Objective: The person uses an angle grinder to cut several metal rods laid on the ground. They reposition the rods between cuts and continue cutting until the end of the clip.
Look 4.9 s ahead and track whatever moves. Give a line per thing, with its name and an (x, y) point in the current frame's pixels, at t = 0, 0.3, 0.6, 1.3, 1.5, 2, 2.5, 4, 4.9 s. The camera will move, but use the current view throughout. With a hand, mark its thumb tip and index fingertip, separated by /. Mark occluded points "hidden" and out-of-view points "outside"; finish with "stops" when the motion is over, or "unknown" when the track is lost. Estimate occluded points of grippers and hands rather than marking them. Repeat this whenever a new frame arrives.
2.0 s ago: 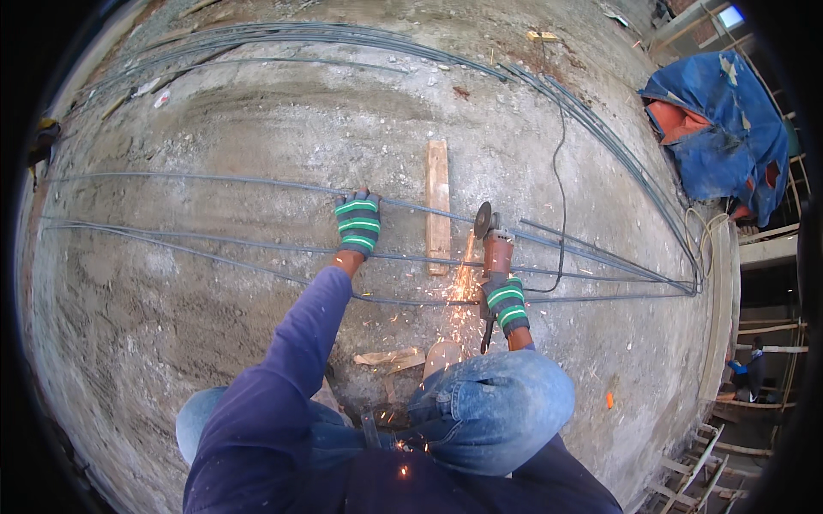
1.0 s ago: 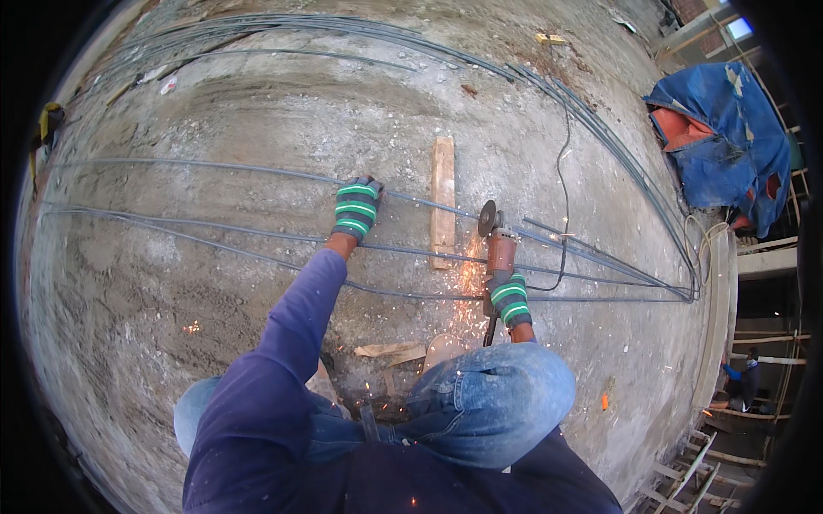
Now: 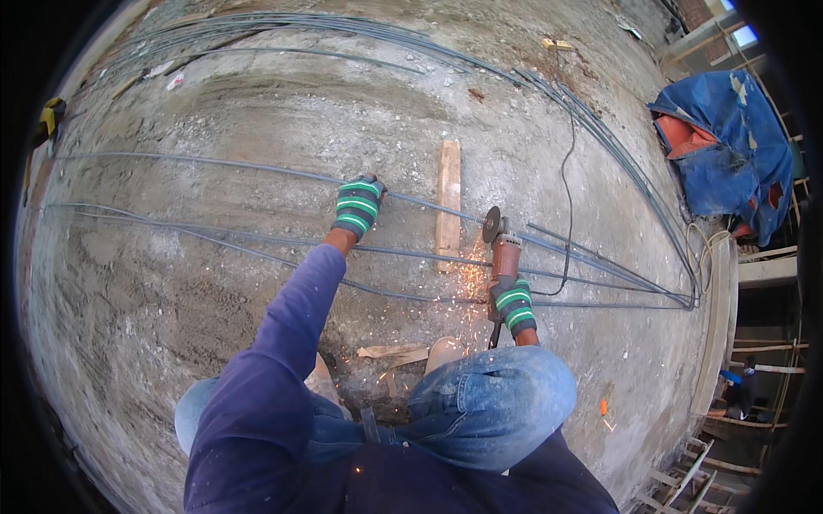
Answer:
red angle grinder: (504, 257) (506, 256) (505, 255) (506, 255) (506, 255) (505, 254) (507, 255) (507, 252) (592, 282)
long steel rod: (267, 167) (268, 168) (267, 167) (263, 167) (263, 167) (265, 168) (261, 168) (258, 167) (282, 151)
left hand: (383, 195)/(381, 194) (384, 196)/(380, 193) (384, 195)/(381, 193) (384, 195)/(381, 193) (385, 195)/(381, 192) (384, 195)/(380, 193) (385, 194)/(382, 192) (385, 195)/(383, 192) (384, 173)/(386, 163)
right hand: (490, 282)/(500, 278) (490, 279)/(502, 279) (489, 280)/(498, 281) (492, 280)/(502, 283) (490, 281)/(498, 281) (491, 280)/(498, 282) (493, 280)/(501, 280) (492, 279)/(499, 277) (569, 303)/(569, 301)

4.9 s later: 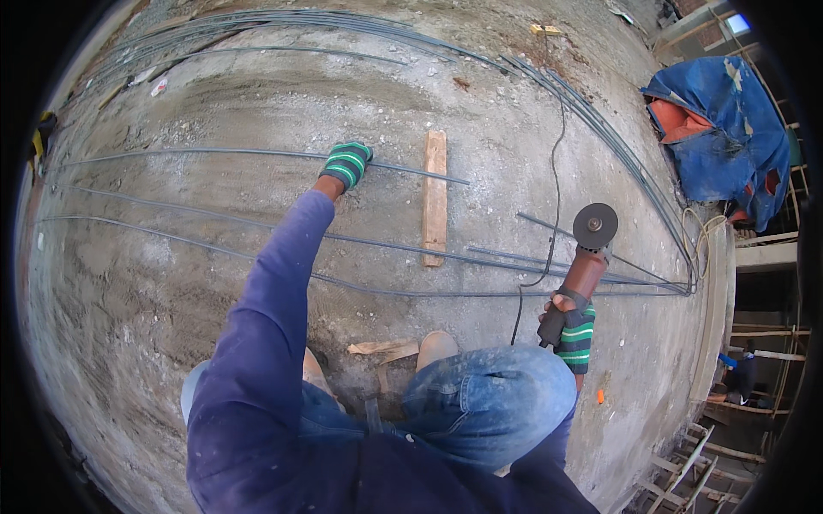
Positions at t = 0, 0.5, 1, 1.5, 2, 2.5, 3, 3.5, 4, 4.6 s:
red angle grinder: (583, 274) (671, 301) (704, 294) (681, 285) (763, 344) (723, 296) (701, 320) (686, 318) (694, 325) (704, 344)
wooden plank: (435, 198) (435, 198) (435, 198) (435, 198) (435, 198) (457, 202) (447, 205) (457, 198) stops
long steel rod: (264, 152) (281, 151) (281, 151) (281, 151) (272, 170) (290, 173) (290, 173) (287, 175) (309, 170) (307, 167)
long steel rod: (386, 244) (391, 246) (393, 201) (403, 200) (403, 198) (395, 199) (395, 199) (397, 205) (407, 197) (409, 193)
left hand: (369, 167)/(370, 157) (388, 252)/(377, 247) (377, 201)/(374, 200) (367, 198)/(394, 162) (370, 199)/(379, 188) (491, 174)/(463, 144) (461, 173)/(441, 140) (385, 205)/(379, 197) (385, 191)/(381, 188) (409, 202)/(392, 183)
right hand: (559, 295)/(560, 293) (652, 316)/(655, 301) (686, 320)/(681, 300) (659, 304)/(660, 282) (747, 338)/(740, 336) (705, 305)/(701, 299) (683, 330)/(678, 325) (668, 327)/(662, 322) (676, 333)/(670, 329) (687, 354)/(683, 346)

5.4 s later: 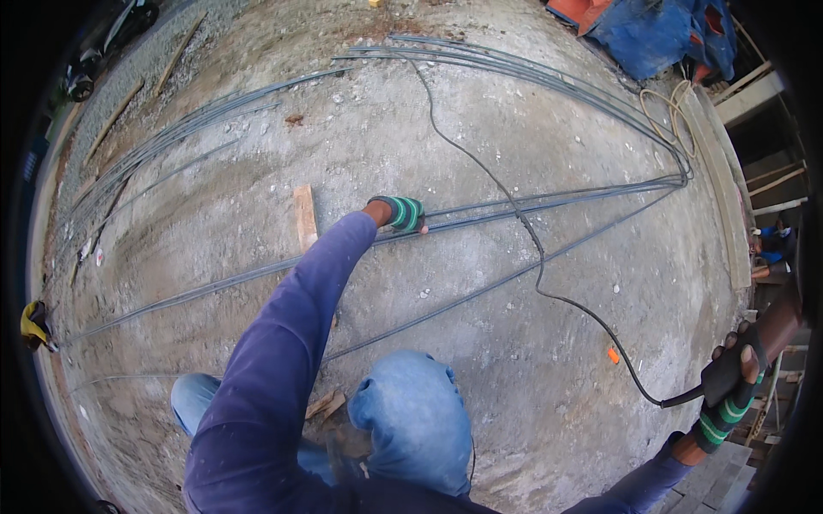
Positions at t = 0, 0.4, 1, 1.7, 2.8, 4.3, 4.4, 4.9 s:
red angle grinder: (769, 332) (777, 347) (756, 328) (521, 291) (534, 313) (753, 333) (749, 331) (573, 306)
long steel rod: (219, 285) (236, 262) (235, 245) (195, 263) (201, 259) (205, 296) stops
left hand: (426, 233)/(416, 224) (417, 222)/(410, 216) (412, 208)/(413, 197) (270, 274)/(258, 262) (262, 260)/(259, 221) (285, 266)/(269, 275) stops
right hand: (753, 349)/(749, 323) (755, 369)/(752, 341) (729, 355)/(729, 329) (504, 336)/(514, 318) (514, 352)/(521, 341) (727, 348)/(722, 328) (718, 356)/(715, 334) (547, 350)/(563, 328)

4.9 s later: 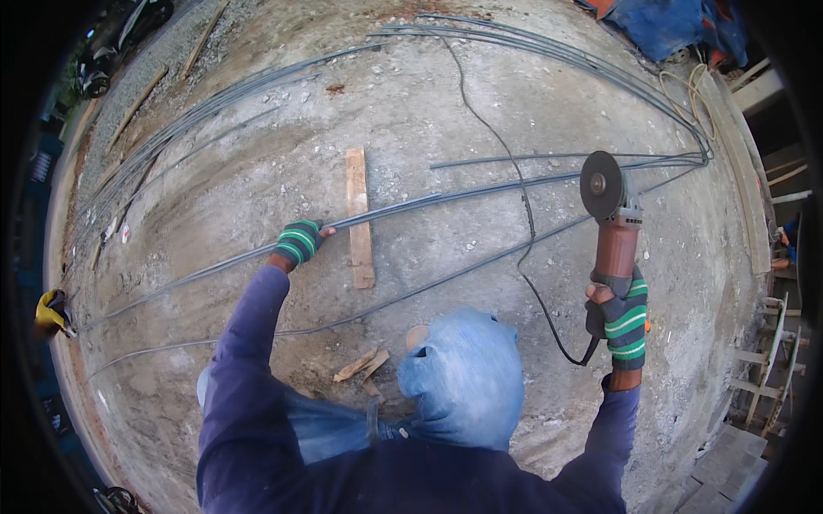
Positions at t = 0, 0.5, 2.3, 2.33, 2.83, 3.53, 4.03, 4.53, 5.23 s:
red angle grinder: (616, 244) (593, 266) (701, 324) (699, 320) (654, 289) (500, 236) (477, 232) (478, 228) (501, 233)
long steel rod: (244, 256) (235, 256) (246, 256) (246, 256) (239, 251) (249, 255) (249, 254) (242, 253) (240, 212)
long steel rod: (339, 226) (394, 223) (394, 223) (394, 223) (394, 223) (335, 231) stops
bent steel rod offcut: (521, 182) (521, 182) (552, 161) (553, 160) (513, 167) stops
left hand: (333, 228)/(316, 234) (339, 217)/(317, 220) (460, 175)/(455, 167) (462, 177)/(456, 169) (322, 219)/(306, 212) (322, 236)/(320, 229) (323, 236)/(322, 230) (323, 231)/(320, 228) (320, 201)/(308, 198)
right hand: (596, 286)/(607, 268) (572, 302)/(582, 290) (674, 347)/(670, 338) (672, 344)/(667, 335) (632, 314)/(627, 307) (495, 275)/(505, 257) (473, 267)/(485, 254) (474, 264)/(485, 249) (493, 273)/(504, 255)

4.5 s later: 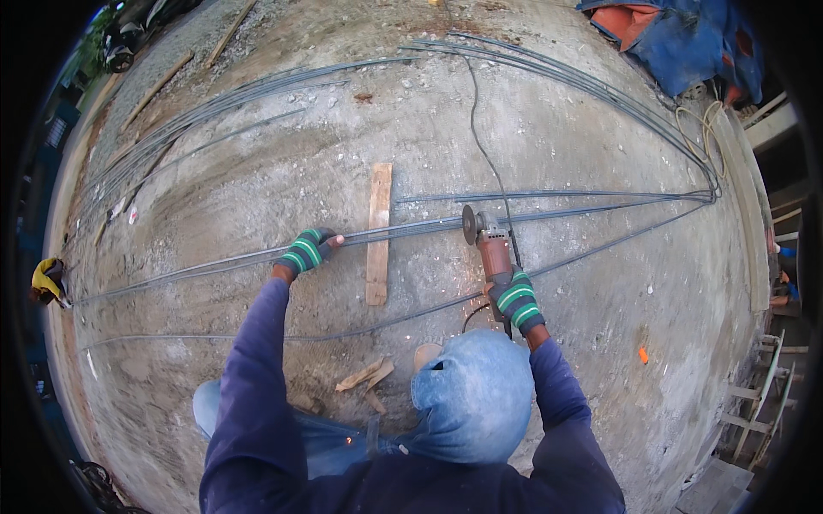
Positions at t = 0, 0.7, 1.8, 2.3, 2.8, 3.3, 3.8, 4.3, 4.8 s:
red angle grinder: (494, 252) (516, 259) (497, 255) (498, 252) (500, 252) stops
long steel rod: (257, 253) (259, 212) (229, 124) stops
left hand: (340, 240)/(336, 236) (339, 209)/(327, 204) (351, 247)/(332, 254) stops
right hand: (487, 287)/(498, 273) (505, 298)/(516, 281) (492, 289)/(503, 273) (491, 284)/(503, 269) (493, 284)/(504, 267) (495, 284)/(506, 269) stops

